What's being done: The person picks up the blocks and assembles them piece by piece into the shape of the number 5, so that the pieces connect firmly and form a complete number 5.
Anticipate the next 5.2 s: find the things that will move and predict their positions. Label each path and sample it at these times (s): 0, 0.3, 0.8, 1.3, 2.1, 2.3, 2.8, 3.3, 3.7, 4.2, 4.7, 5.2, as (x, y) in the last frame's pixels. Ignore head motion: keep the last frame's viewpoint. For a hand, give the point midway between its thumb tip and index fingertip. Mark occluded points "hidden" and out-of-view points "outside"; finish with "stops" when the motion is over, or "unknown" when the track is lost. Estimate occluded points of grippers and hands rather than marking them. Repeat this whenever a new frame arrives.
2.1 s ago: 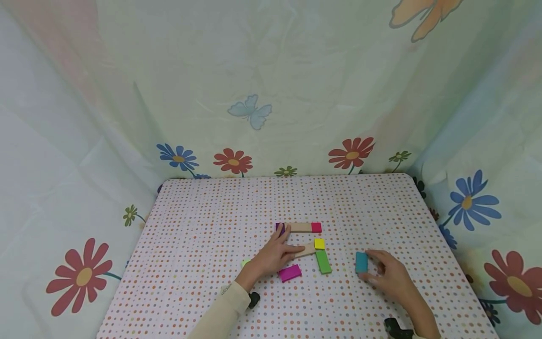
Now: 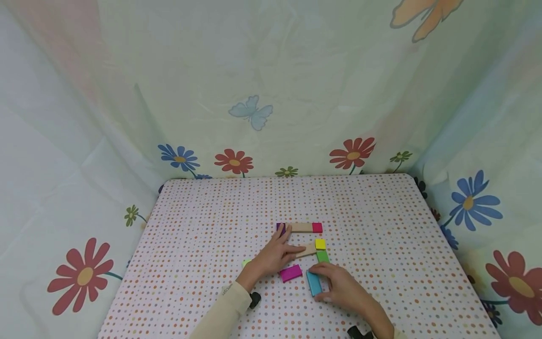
left hand: (312, 251) (312, 251) (312, 251) (311, 251) (311, 243) (310, 239) (326, 277) (327, 283) (325, 288) (325, 292) (326, 293) (331, 292)
right hand: (322, 285) (322, 283) (341, 248) (334, 253) stops

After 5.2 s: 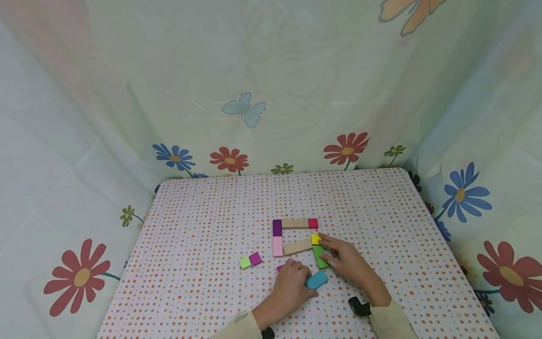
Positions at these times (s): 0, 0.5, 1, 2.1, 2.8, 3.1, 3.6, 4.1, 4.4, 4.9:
magenta rectangular block: (279, 268) (279, 268) (279, 268) (287, 269) (290, 279) (295, 291) (301, 294) stops
left hand: (327, 286) (328, 286) (328, 287) (296, 272) (297, 284) (302, 294) (308, 297) stops

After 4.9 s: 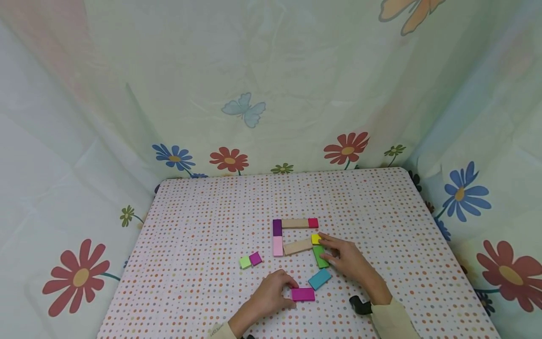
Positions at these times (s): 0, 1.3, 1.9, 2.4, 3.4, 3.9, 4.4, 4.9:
small magenta square block: (256, 258) (255, 258) (255, 259) (255, 259) (276, 281) (280, 297) stops
left hand: (309, 299) (270, 257) (269, 259) (268, 259) (291, 283) (294, 297) stops

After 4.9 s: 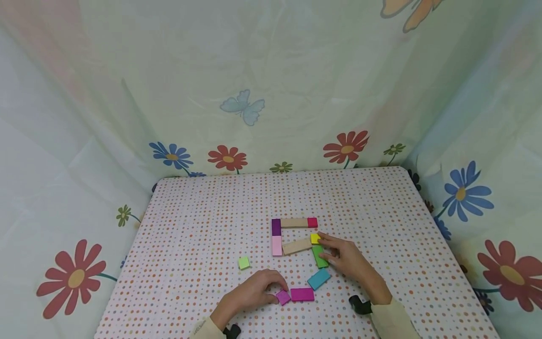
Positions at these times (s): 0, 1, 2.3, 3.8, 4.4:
small light green square block: (244, 263) (244, 263) (244, 262) (262, 272) (273, 283)
left hand: (296, 297) (292, 286) (263, 263) (278, 273) (289, 285)

